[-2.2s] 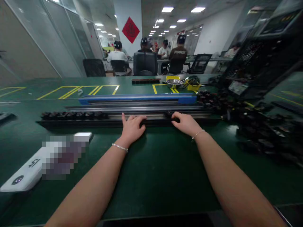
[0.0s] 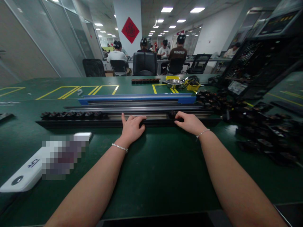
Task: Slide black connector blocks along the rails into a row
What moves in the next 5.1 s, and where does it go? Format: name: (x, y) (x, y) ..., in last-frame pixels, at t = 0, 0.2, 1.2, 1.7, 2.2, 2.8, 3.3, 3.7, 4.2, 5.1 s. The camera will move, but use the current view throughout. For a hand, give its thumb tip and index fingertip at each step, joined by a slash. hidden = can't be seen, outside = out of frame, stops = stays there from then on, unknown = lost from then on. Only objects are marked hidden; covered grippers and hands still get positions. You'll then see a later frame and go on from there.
black connector block: (172, 114) (173, 114) (175, 115) (177, 115) (179, 115) (180, 114) (182, 114) (184, 114) (187, 114) (192, 114)
right hand: (176, 122)/(176, 120) (176, 121)/(176, 120) (178, 122)/(180, 121) (180, 121)/(182, 121) (180, 121)/(183, 121) (181, 121)/(184, 121) (182, 121)/(186, 121) (183, 120)/(188, 121) (185, 120)/(190, 121) (186, 112)/(189, 110)

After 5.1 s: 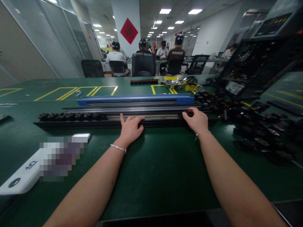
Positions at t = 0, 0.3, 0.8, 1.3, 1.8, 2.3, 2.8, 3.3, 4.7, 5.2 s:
black connector block: (189, 114) (190, 113) (192, 113) (192, 113) (194, 113) (194, 113) stops
right hand: (184, 113)/(187, 111) (184, 113)/(187, 111) (185, 113)/(188, 110) (186, 113)/(188, 110) (187, 113)/(188, 110) (188, 113)/(189, 109) (188, 113)/(189, 110) (189, 113)/(188, 110) (191, 113)/(190, 109) (192, 113)/(191, 109)

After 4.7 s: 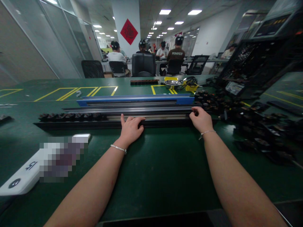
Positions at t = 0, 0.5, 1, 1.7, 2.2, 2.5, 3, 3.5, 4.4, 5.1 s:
black connector block: (196, 113) (196, 113) (197, 113) (199, 113) (202, 113) (205, 113) (207, 113) (212, 113) (217, 113) hidden
right hand: (192, 113)/(191, 109) (193, 114)/(191, 109) (194, 113)/(192, 108) (196, 113)/(194, 109) (199, 113)/(197, 109) (202, 114)/(200, 110) (204, 113)/(202, 110) (209, 113)/(210, 108) (215, 113)/(215, 109) (222, 117)/(220, 113)

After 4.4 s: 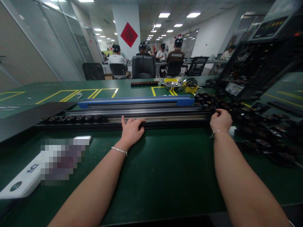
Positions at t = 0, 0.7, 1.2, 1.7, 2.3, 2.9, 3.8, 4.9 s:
black connector block: (104, 119) (104, 119) (104, 119) (99, 118) (100, 118) (103, 118) (109, 117) (114, 117)
left hand: (142, 127)/(145, 121) (140, 124)/(143, 121) (118, 119)/(112, 114) (111, 120)/(107, 116) (113, 119)/(110, 117) (115, 120)/(112, 116) (118, 120)/(116, 116) (121, 120)/(120, 116)
right hand: (216, 114)/(216, 110) (224, 118)/(221, 114) (219, 112)/(216, 107) (202, 115)/(199, 112) stops

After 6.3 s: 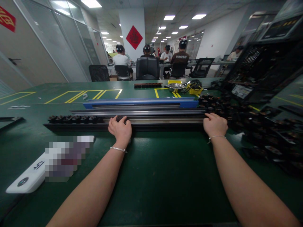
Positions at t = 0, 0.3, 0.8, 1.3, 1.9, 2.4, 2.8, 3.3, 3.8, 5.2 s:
black connector block: (120, 119) (122, 118) (124, 118) (127, 118) (128, 118) (130, 118) (131, 117) (133, 118) (136, 118) (143, 118)
left hand: (127, 122)/(126, 118) (128, 121)/(128, 118) (130, 121)/(131, 118) (131, 121)/(132, 119) (132, 121)/(134, 118) (134, 121)/(135, 118) (135, 122)/(136, 119) (136, 122)/(139, 119) (138, 123)/(141, 120) (142, 125)/(145, 123)

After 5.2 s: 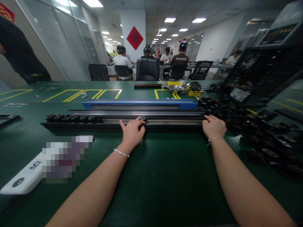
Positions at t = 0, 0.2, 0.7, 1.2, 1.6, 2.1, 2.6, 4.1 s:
black connector block: (143, 119) (143, 119) (145, 119) (147, 120) (148, 120) (149, 120) (151, 120) (154, 120)
right hand: (207, 120)/(204, 116) (206, 120)/(204, 116) (206, 121)/(203, 117) (206, 120)/(204, 116) (206, 120)/(203, 116) (190, 119)/(186, 116) (160, 130)/(154, 124) (164, 130)/(157, 124)

